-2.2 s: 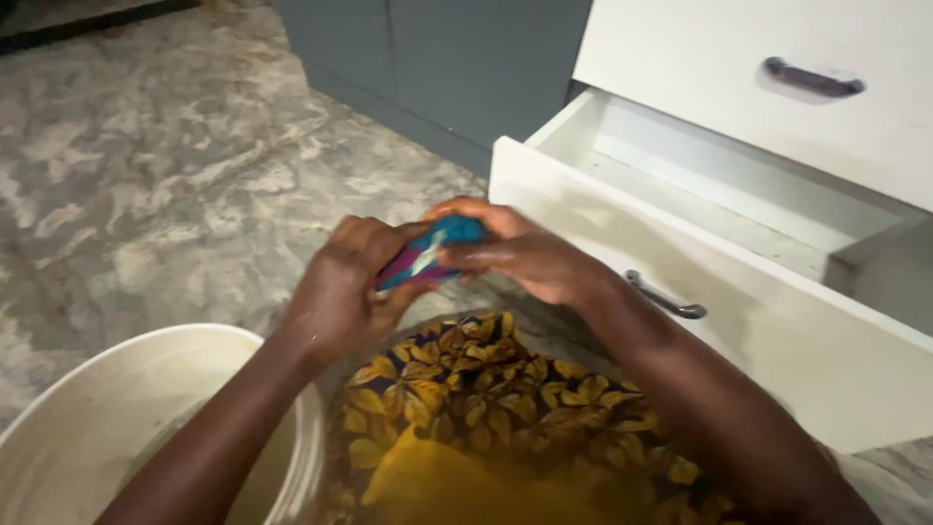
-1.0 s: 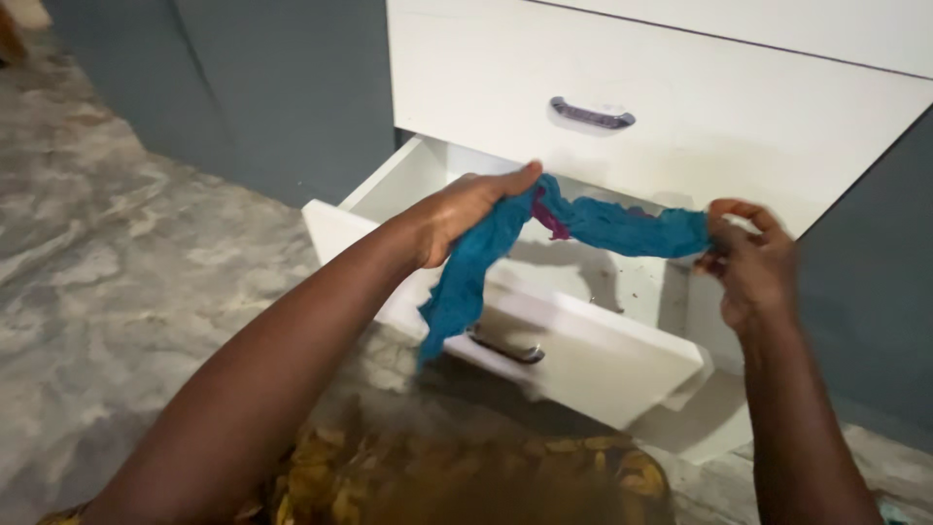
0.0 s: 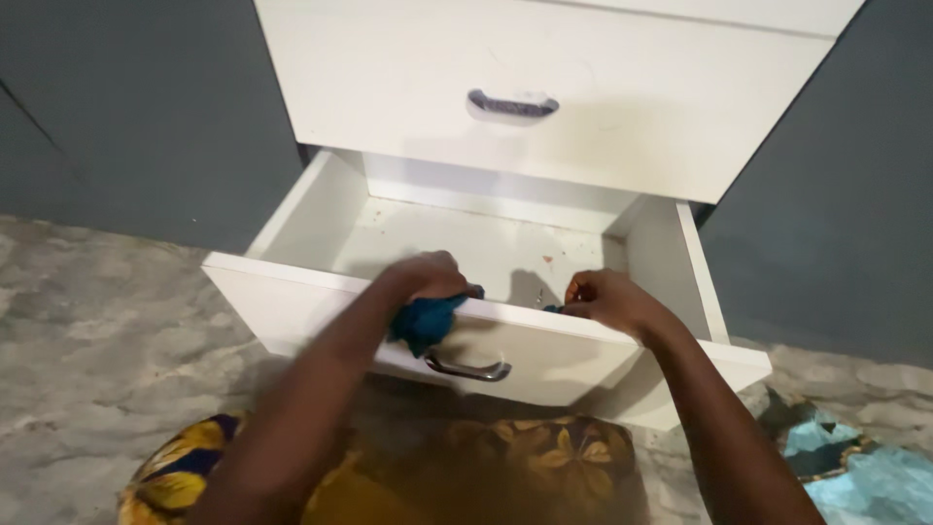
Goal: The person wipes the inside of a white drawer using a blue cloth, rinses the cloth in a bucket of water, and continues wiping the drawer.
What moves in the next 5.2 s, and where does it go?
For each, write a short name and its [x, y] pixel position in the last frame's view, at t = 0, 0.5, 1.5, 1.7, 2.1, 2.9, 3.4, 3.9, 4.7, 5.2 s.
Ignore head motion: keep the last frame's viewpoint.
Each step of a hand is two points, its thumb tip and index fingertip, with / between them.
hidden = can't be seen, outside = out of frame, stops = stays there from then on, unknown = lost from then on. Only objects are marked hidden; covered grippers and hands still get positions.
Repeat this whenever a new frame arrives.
blue cloth with purple patch: [430, 319] [441, 330] [551, 265] [585, 241] [589, 256] [584, 249] [535, 241] [541, 246] [580, 239] [571, 225]
left hand: [481, 293]/[448, 294] [485, 296]/[456, 294] [531, 209]/[519, 202] [502, 199]/[483, 194] [468, 206]/[468, 204] [547, 195]/[553, 200] [557, 148]/[516, 121] [386, 134]/[387, 134] [399, 113]/[392, 94] [413, 98]/[427, 107]
right hand: [566, 311]/[571, 310] [571, 314]/[570, 301] [639, 196]/[635, 197] [712, 178]/[708, 182] [702, 177]/[703, 182] [679, 166]/[665, 176] [581, 251]/[582, 236] [729, 231]/[710, 224] [801, 175]/[772, 174] [805, 216]/[820, 157]

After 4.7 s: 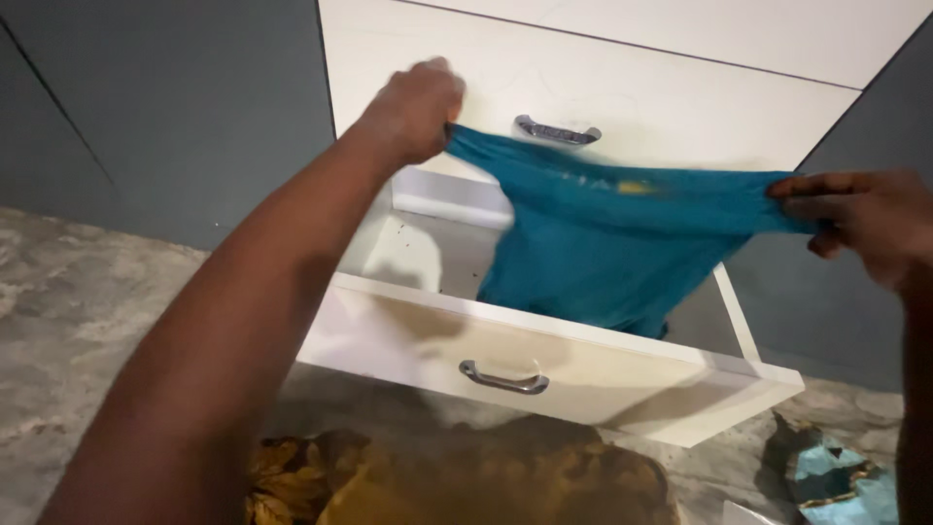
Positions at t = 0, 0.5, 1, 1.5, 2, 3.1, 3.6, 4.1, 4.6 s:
blue cloth with purple patch: [605, 241] [596, 228] [573, 287] [496, 331] [466, 308] [440, 308] [454, 307] [454, 306] [447, 302]
left hand: [447, 117]/[443, 100] [461, 104]/[473, 114] [421, 257]/[415, 271] [395, 286]/[389, 286] [407, 295]/[396, 295] [391, 296]/[388, 291] [407, 299]/[402, 298] [425, 323]/[423, 318] [412, 309]/[404, 303]
right hand: [802, 192]/[776, 192] [805, 230]/[817, 179] [698, 216]/[696, 202] [505, 268]/[505, 262] [449, 301]/[482, 264] [412, 283]/[412, 248] [428, 273]/[440, 244] [414, 261]/[408, 233] [408, 251]/[399, 227]

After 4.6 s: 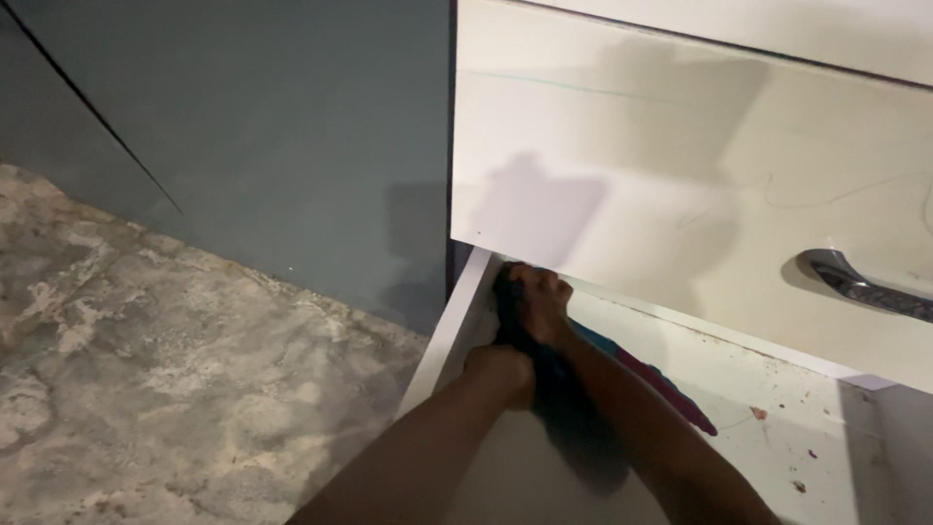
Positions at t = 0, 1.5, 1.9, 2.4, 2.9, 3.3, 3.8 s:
blue cloth with purple patch: [569, 391] [567, 396] [565, 396] [571, 396] [574, 401] [570, 403] [600, 393]
right hand: [519, 306]/[511, 274] [500, 311]/[508, 279] [514, 300]/[513, 280] [515, 294]/[522, 283] [506, 327]/[497, 304] [508, 314]/[495, 286] [607, 310]/[610, 304]

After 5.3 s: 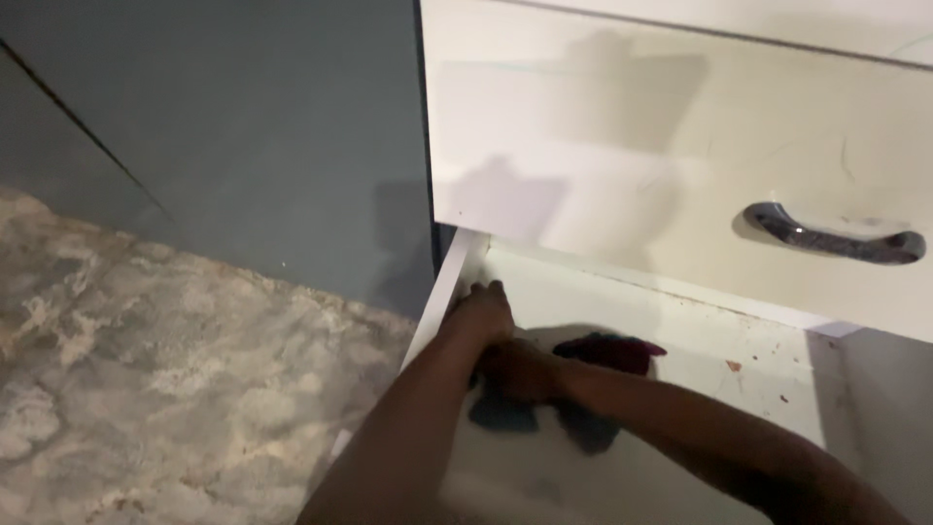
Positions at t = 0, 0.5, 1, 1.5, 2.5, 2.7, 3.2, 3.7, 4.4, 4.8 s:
blue cloth with purple patch: [583, 382] [562, 381] [582, 373] [574, 384] [587, 391] [592, 402] [675, 446] [667, 446] [613, 421] [633, 401]
left hand: [505, 325]/[494, 293] [512, 316]/[498, 282] [502, 316]/[505, 279] [493, 332]/[497, 325] [497, 328]/[500, 327] [499, 321]/[502, 314] [492, 328]/[504, 315] [499, 325]/[499, 324] stops
right hand: [495, 379]/[476, 375] [527, 320]/[519, 286] [484, 399]/[465, 388] [473, 456]/[446, 456] [501, 428]/[450, 412] [515, 482]/[494, 478] outside outside [569, 374]/[558, 359] [509, 474]/[468, 446]

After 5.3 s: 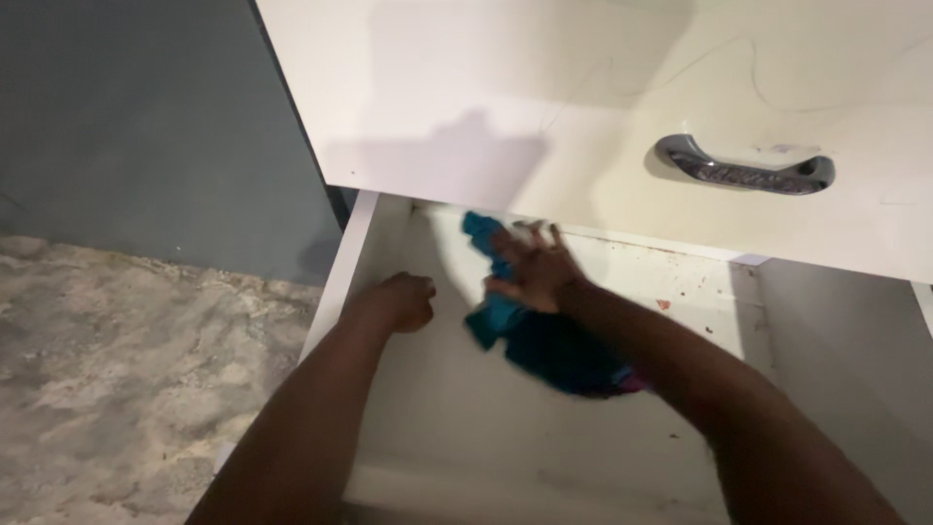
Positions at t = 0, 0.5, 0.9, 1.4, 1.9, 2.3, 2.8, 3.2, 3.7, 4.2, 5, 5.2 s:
blue cloth with purple patch: [551, 335] [623, 338] [599, 345] [672, 352] [672, 362] [672, 372] [672, 385] [682, 378] [682, 376] [685, 374] [685, 386] [687, 389]
left hand: [417, 307]/[429, 291] [416, 304]/[428, 290] [408, 311]/[417, 303] [408, 302]/[423, 289] [446, 318]/[445, 311] [579, 350]/[573, 335] [549, 349]/[546, 331] [554, 352]/[550, 334] [555, 349]/[546, 336] [552, 352]/[548, 336] [548, 348]/[540, 339] [533, 354]/[534, 351]
right hand: [488, 284]/[494, 234] [610, 267]/[626, 246] [501, 268]/[492, 230] [655, 292]/[649, 269] [647, 289]/[667, 253] [675, 298]/[699, 267] [684, 322]/[689, 302] [633, 300]/[637, 282] [694, 292]/[711, 274] [700, 302]/[714, 291] [688, 306]/[717, 305] [683, 324]/[721, 321]

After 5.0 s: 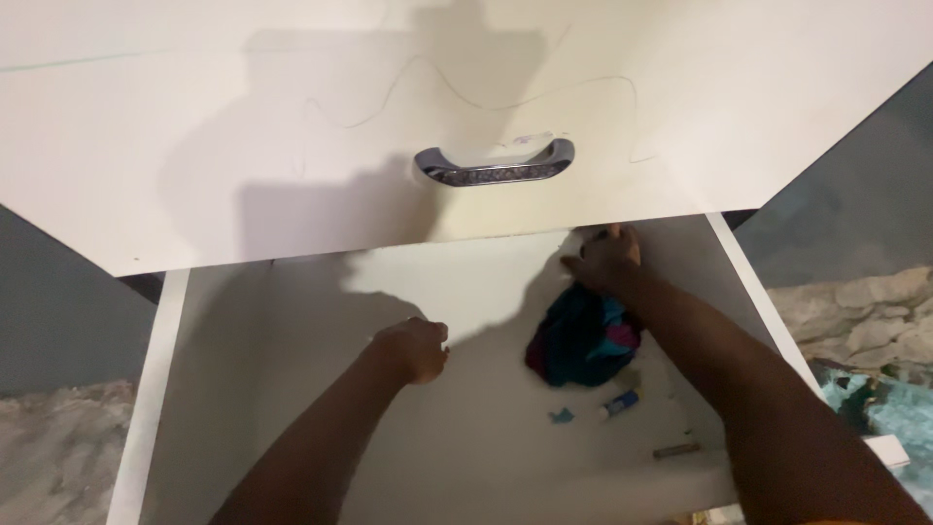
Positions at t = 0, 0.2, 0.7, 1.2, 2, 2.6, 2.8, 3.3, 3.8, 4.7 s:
blue cloth with purple patch: [583, 335] [586, 338] [594, 343] [600, 352] [585, 336] [544, 415] [539, 418] [540, 419] [541, 414] [539, 393]
blue and yellow glue stick: [620, 404] [620, 404] [620, 404] [620, 404] [620, 404] [620, 404] [663, 496] hidden hidden hidden
small light blue scrap: [561, 416] [561, 416] [561, 416] [561, 416] [561, 416] [561, 416] [561, 416] [561, 416] [609, 455] hidden
left hand: [444, 352]/[437, 344] [433, 363]/[435, 357] [450, 352]/[444, 342] [462, 344]/[460, 328] [585, 373]/[557, 261] [522, 430]/[530, 363] [519, 438]/[528, 364] [509, 435]/[527, 366] [518, 425]/[529, 360] [510, 398]/[521, 342]
right hand: [563, 262]/[589, 251] [564, 280]/[596, 265] [592, 266]/[598, 234] [587, 344]/[625, 308] [589, 331]/[580, 288] [701, 493]/[706, 465] [691, 524]/[684, 502] [671, 512]/[641, 501] [653, 464]/[621, 461] [903, 305]/[892, 319]

